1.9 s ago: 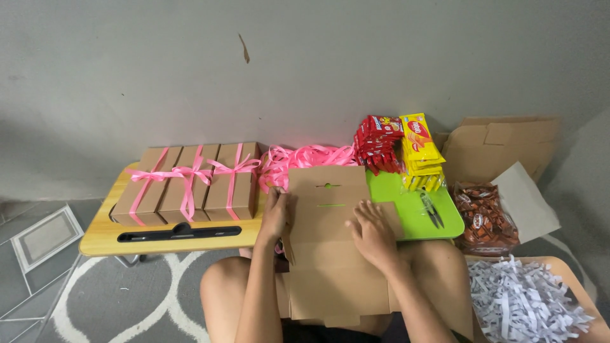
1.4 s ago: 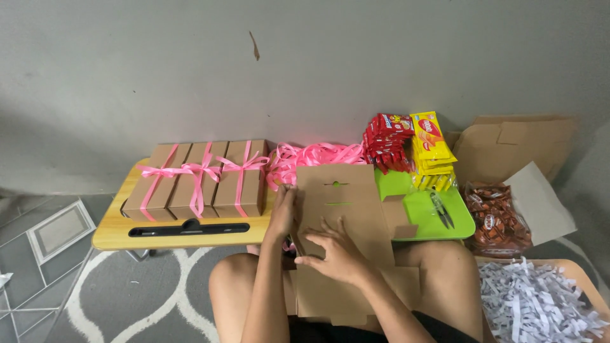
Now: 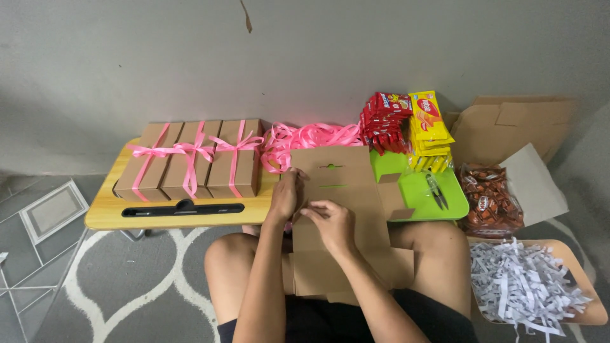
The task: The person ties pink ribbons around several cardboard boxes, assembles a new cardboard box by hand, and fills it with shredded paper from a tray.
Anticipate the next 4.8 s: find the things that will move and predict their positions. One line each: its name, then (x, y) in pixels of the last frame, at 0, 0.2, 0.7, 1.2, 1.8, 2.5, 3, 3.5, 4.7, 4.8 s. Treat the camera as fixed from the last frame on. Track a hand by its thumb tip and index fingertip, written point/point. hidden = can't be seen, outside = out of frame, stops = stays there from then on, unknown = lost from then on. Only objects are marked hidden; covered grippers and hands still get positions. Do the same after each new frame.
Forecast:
brown foldable cardboard box: (339, 219) (338, 219) (337, 220) (337, 220) (337, 218) (336, 218) (336, 218) (342, 221) (329, 214) (327, 214)
left hand: (292, 170)/(307, 179) (297, 170)/(312, 182) (314, 181)/(310, 179) (329, 187)/(314, 170) (313, 183)/(301, 167) (327, 206)/(310, 189) (327, 207)/(310, 189) (326, 211)/(305, 185) (309, 192)/(302, 194) (319, 180)/(313, 179)
right hand: (302, 212)/(310, 204) (299, 215)/(300, 205) (322, 218)/(317, 192) (333, 208)/(334, 188) (331, 203)/(335, 188) (332, 203)/(335, 186) (331, 203)/(335, 188) (402, 211)/(399, 211) (442, 191)/(424, 192) (437, 192)/(421, 187)

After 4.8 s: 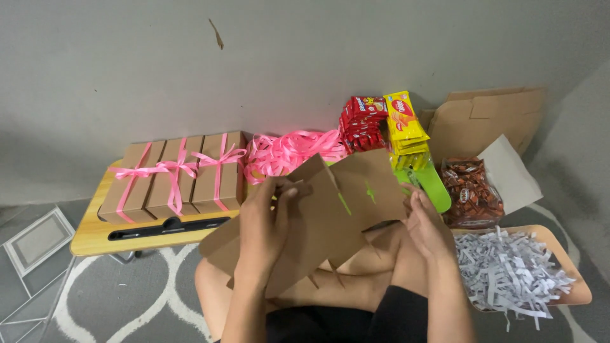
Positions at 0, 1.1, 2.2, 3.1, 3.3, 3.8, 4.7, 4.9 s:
brown foldable cardboard box: (307, 221) (325, 209) (323, 207) (324, 206) (320, 205) stops
left hand: (296, 188)/(290, 188) (321, 169)/(318, 163) (328, 166)/(322, 168) (321, 170)/(320, 170) (325, 170)/(319, 172) (323, 171)/(322, 167) (321, 161)/(318, 160) (319, 160)/(316, 162)
right hand: (414, 190)/(400, 185) (392, 241)/(382, 214) (354, 242)/(368, 222) (355, 241)/(409, 211) (355, 243)/(393, 207) (352, 244)/(352, 214) (351, 211)/(354, 206) (349, 206)/(348, 185)

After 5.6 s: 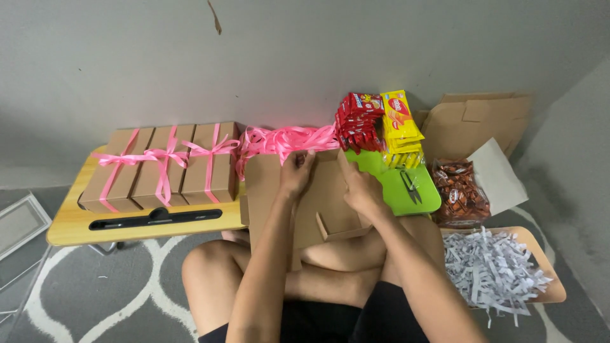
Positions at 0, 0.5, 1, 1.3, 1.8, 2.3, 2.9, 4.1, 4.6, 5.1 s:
brown foldable cardboard box: (309, 200) (310, 191) (309, 188) (313, 191) (314, 153) (311, 159) (312, 157) (318, 154) (317, 152) (318, 164)
left hand: (312, 151)/(307, 155) (368, 240)/(362, 224) (344, 250)/(344, 230) (348, 255)/(348, 233) (303, 225)/(307, 213) (309, 209)/(312, 209) (308, 209)/(310, 208) (306, 207)/(308, 206) (307, 207)/(309, 207) (297, 213)/(300, 210)
right hand: (349, 188)/(354, 171) (356, 194)/(367, 185) (357, 173)/(365, 168) (368, 162)/(368, 157) (375, 178)/(382, 178) (354, 189)/(368, 186) (346, 202)/(343, 201) (349, 199)/(347, 201) (348, 200)/(347, 201) (383, 183)/(388, 181)

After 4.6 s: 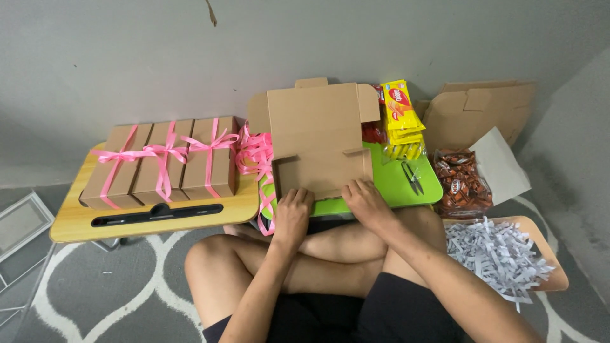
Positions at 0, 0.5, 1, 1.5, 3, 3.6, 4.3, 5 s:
brown foldable cardboard box: (317, 146) (319, 158) (332, 162) (338, 170) (322, 185) (321, 188) (328, 179) (320, 181)
left hand: (308, 201)/(310, 201) (298, 208)/(301, 204) (318, 218)/(313, 195) (337, 175)/(317, 183) (316, 184)/(300, 156) (318, 142)/(305, 157) (283, 152)/(291, 167) (287, 173)/(300, 189)
right hand: (349, 193)/(348, 194) (384, 176)/(390, 173) (363, 162)/(364, 154) (367, 163)/(379, 166) (349, 202)/(357, 190) (344, 210)/(343, 191) (368, 198)/(361, 184) (358, 180)/(345, 171)

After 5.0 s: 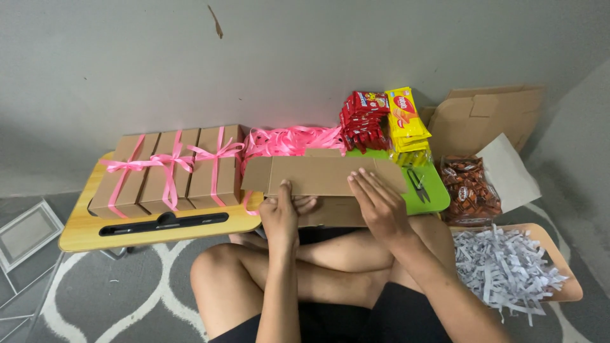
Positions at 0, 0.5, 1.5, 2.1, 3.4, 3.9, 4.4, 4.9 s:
brown foldable cardboard box: (322, 189) (323, 194) (330, 189) (328, 179) (328, 175) (334, 178) stops
left hand: (289, 181)/(302, 196) (295, 186)/(310, 199) (287, 182)/(274, 190) (288, 165)/(287, 170) (281, 172)/(272, 174) (291, 188)/(291, 192) (288, 186)/(286, 192) (292, 192)/(291, 197)
right hand: (359, 187)/(346, 178) (333, 201)/(325, 182) (373, 173)/(364, 166) (366, 166)/(374, 159) (374, 177)/(382, 174) (383, 188)/(384, 184) stops

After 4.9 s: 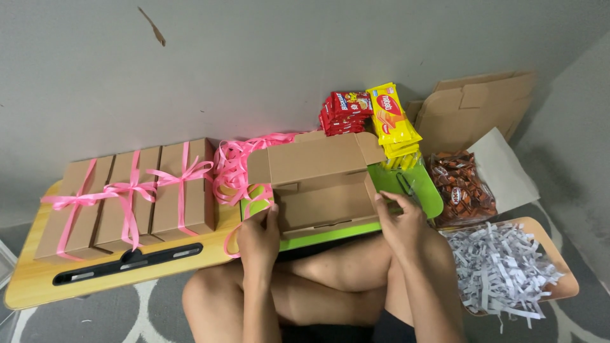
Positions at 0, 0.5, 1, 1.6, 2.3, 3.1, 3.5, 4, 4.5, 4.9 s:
white shredded paper: (505, 267) (505, 267) (505, 267) (505, 267) (505, 267) (502, 261) (502, 261) (508, 263) (505, 258) (514, 255)
left hand: (275, 210)/(275, 214) (277, 211)/(278, 218) (268, 205)/(261, 201) (429, 275)/(435, 256) (499, 283)/(491, 264) (487, 278)/(484, 265) (486, 277)/(483, 265) (503, 273)/(514, 246) (517, 292)/(498, 254) (525, 292)/(502, 244)
right hand: (376, 197)/(379, 194) (378, 197)/(379, 199) (390, 192)/(389, 197) (440, 220)/(436, 228) (535, 261)/(564, 270) (506, 252)/(523, 250) (510, 255)/(513, 252) (522, 247)/(512, 258) (520, 241)/(516, 251) (544, 223)/(543, 231)

